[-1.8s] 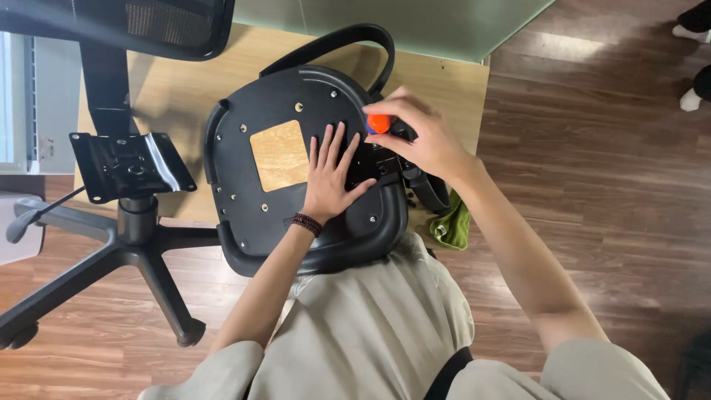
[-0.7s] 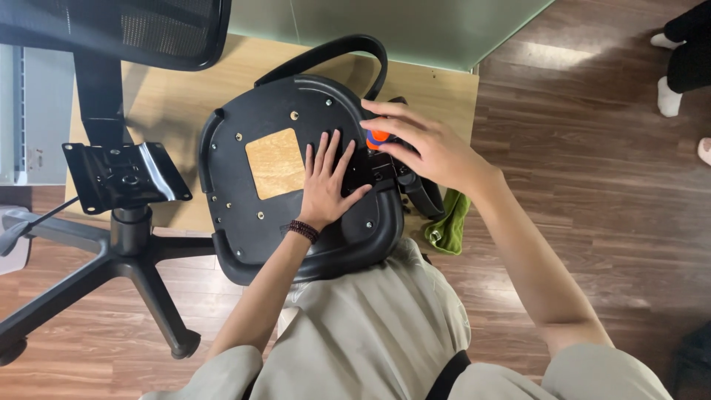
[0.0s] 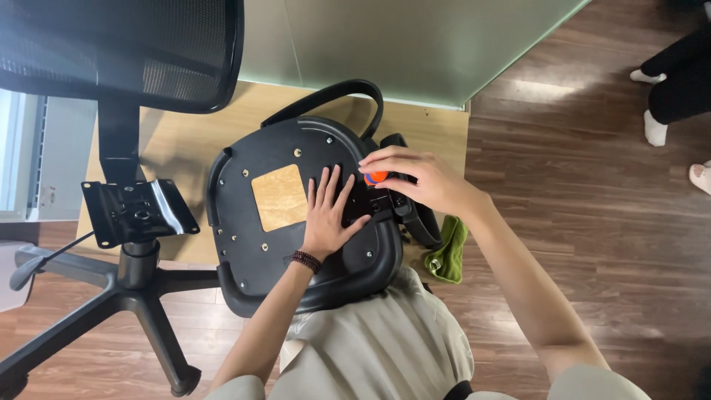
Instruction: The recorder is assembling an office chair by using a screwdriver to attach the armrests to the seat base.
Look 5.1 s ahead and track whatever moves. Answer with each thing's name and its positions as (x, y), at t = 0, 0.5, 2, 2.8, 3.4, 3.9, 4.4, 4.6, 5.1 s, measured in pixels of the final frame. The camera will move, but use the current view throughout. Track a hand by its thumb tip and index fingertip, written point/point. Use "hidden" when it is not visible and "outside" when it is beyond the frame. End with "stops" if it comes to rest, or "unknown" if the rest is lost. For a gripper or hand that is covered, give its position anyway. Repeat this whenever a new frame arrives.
orange and blue screwdriver: (375, 177) (482, 215) (428, 254) (464, 252) (462, 263) (457, 255) (401, 194) (393, 194) (417, 188)
black chair seat with armrests: (303, 213) (304, 201) (307, 195) (320, 196) (322, 196) (318, 196) (306, 196) stops
left hand: (368, 217)/(351, 174) (369, 211)/(351, 169) (370, 203)/(351, 162) (375, 202)/(358, 160) (374, 198)/(356, 158) (375, 200)/(355, 159) stops
right hand: (380, 188)/(363, 168) (462, 227)/(460, 216) (385, 248)/(380, 232) (431, 248)/(423, 238) (427, 249)/(421, 231) (417, 256)/(411, 247) (382, 198)/(377, 182) (381, 201)/(370, 186) (395, 192)/(390, 170)

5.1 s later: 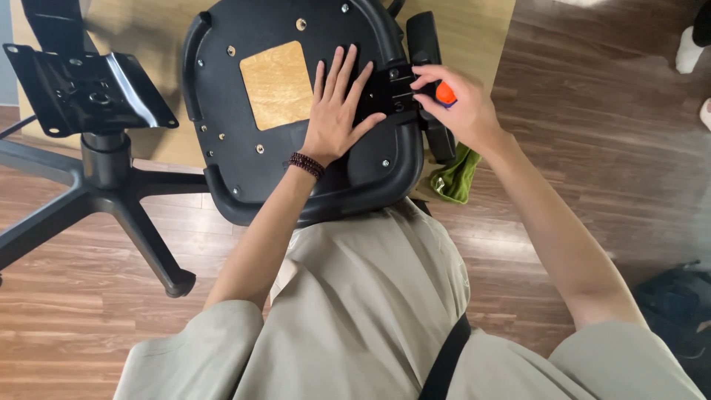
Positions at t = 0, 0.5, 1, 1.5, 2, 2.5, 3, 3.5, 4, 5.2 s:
orange and blue screwdriver: (447, 94) (425, 106) (402, 85) (399, 85) (405, 96) (416, 94) (452, 201) (430, 183) (422, 190) (432, 184)
black chair seat with armrests: (303, 102) (311, 104) (320, 107) (320, 106) (310, 105) (309, 98) (327, 100) (332, 104) (332, 102) (326, 107)
left hand: (386, 115)/(367, 62) (387, 114)/(368, 61) (378, 113)/(358, 60) (375, 108)/(358, 55) (373, 108)/(353, 56) (385, 108)/(387, 54) (411, 103)/(420, 60) (412, 106)/(420, 63) (414, 109)/(422, 66) (410, 111)/(418, 69)
right hand: (417, 100)/(416, 68) (404, 113)/(398, 98) (397, 104)/(385, 92) (392, 100)/(383, 84) (388, 107)/(385, 92) (396, 106)/(396, 89) (407, 186)/(408, 162) (392, 159)/(398, 132) (383, 170)/(388, 148) (389, 161)/(383, 143)

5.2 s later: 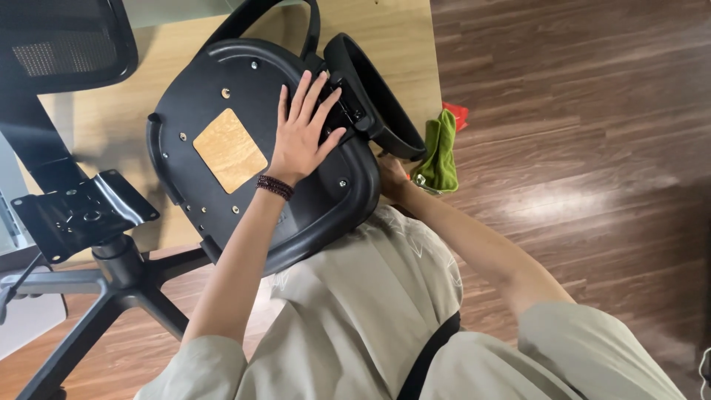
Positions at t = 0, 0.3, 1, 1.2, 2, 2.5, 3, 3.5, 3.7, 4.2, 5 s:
orange and blue screwdriver: (413, 181) (419, 180) (408, 146) (380, 102) (375, 84) (384, 86) (377, 86) (396, 169) (406, 178) (397, 179) (398, 179)
left hand: (344, 130)/(337, 91) (342, 131)/(336, 90) (335, 143)/(307, 104) (334, 144)/(301, 100) (333, 138)/(329, 129) (335, 141)/(336, 130) (340, 137)/(336, 129) (338, 138)/(331, 132) (338, 134)/(331, 134) (340, 138)/(334, 138) (341, 138)/(347, 115)
right hand: (365, 171)/(355, 156) (368, 179)/(360, 163) (391, 163)/(391, 146) (366, 120)/(360, 91) (363, 78)/(376, 55) (379, 74)/(386, 51) (370, 76)/(378, 47) (373, 171)/(394, 175) (374, 166)/(383, 153) (361, 177)/(369, 153) (362, 175)/(370, 151)

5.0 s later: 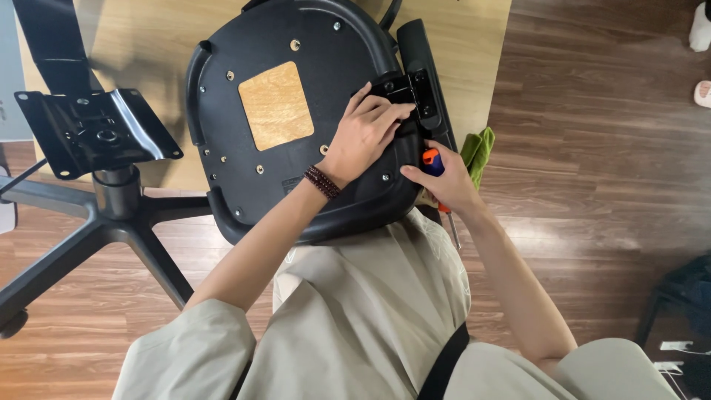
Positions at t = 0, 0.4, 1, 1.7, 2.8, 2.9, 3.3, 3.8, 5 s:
orange and blue screwdriver: (438, 183) (437, 183) (437, 183) (438, 185) (477, 168) (491, 134) (434, 74) (421, 75) (391, 95)
left hand: (395, 128)/(411, 106) (396, 127)/(416, 91) (404, 129)/(413, 103) (395, 130)/(403, 107) (392, 208)/(419, 189) (392, 208)/(419, 188) (392, 206)/(416, 186) (392, 207)/(415, 186) (391, 212)/(415, 187)
right hand: (404, 171)/(413, 148) (403, 170)/(412, 148) (401, 171)/(409, 149) (401, 172)/(418, 145) (446, 154)/(447, 132) (478, 120)/(474, 95) (431, 74)/(455, 43) (410, 79)/(431, 41) (382, 115)/(363, 95)

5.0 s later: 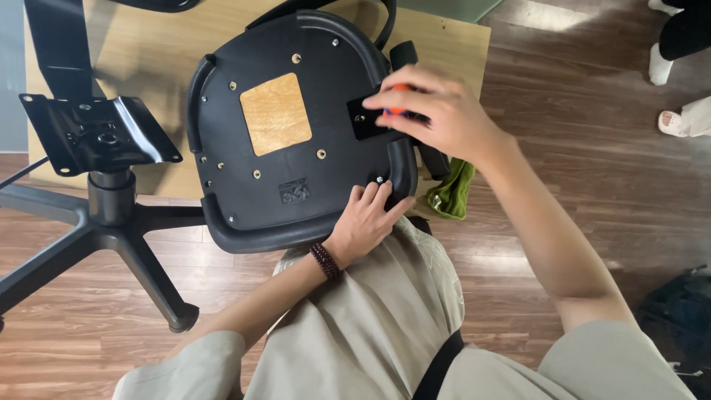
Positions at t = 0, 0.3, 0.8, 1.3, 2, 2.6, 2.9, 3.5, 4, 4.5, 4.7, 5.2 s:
orange and blue screwdriver: (396, 104) (399, 107) (392, 87) (408, 98) (409, 107) (414, 104) (415, 100) (414, 99) (410, 96) (406, 90) (415, 100) (406, 103)
black chair seat with armrests: (301, 132) (303, 133) (303, 136) (304, 142) (305, 144) (313, 143) (314, 142) (309, 144) (307, 141) stops
right hand: (386, 123)/(370, 102) (405, 109)/(377, 66) (381, 112)/(359, 82) (393, 122)/(377, 84) (409, 123)/(388, 79) (404, 116)/(399, 60) (424, 115)/(389, 88) (406, 109)/(414, 78) (399, 109)/(406, 68) (387, 105)/(384, 82) (415, 107)/(393, 68) (402, 115)/(382, 102)

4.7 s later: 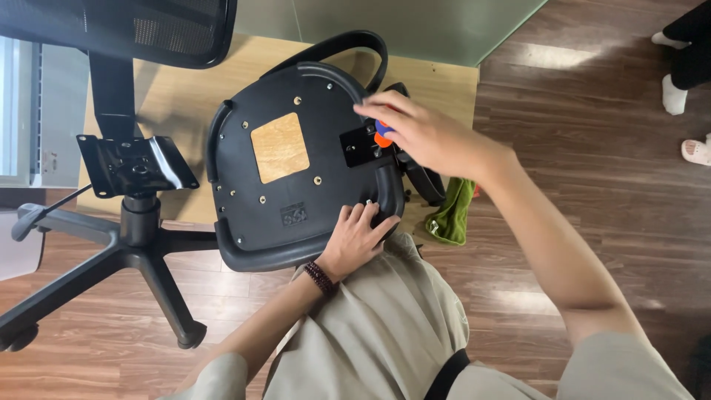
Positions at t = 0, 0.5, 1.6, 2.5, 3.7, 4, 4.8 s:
small black screw: (377, 152) (374, 153) (365, 143) (371, 147) hidden hidden hidden
right hand: (385, 137)/(363, 106) (376, 144)/(358, 133) (362, 130)/(357, 110) (386, 141)/(372, 122) (375, 138)/(383, 118) (375, 140)/(390, 110) (379, 154)/(362, 129)

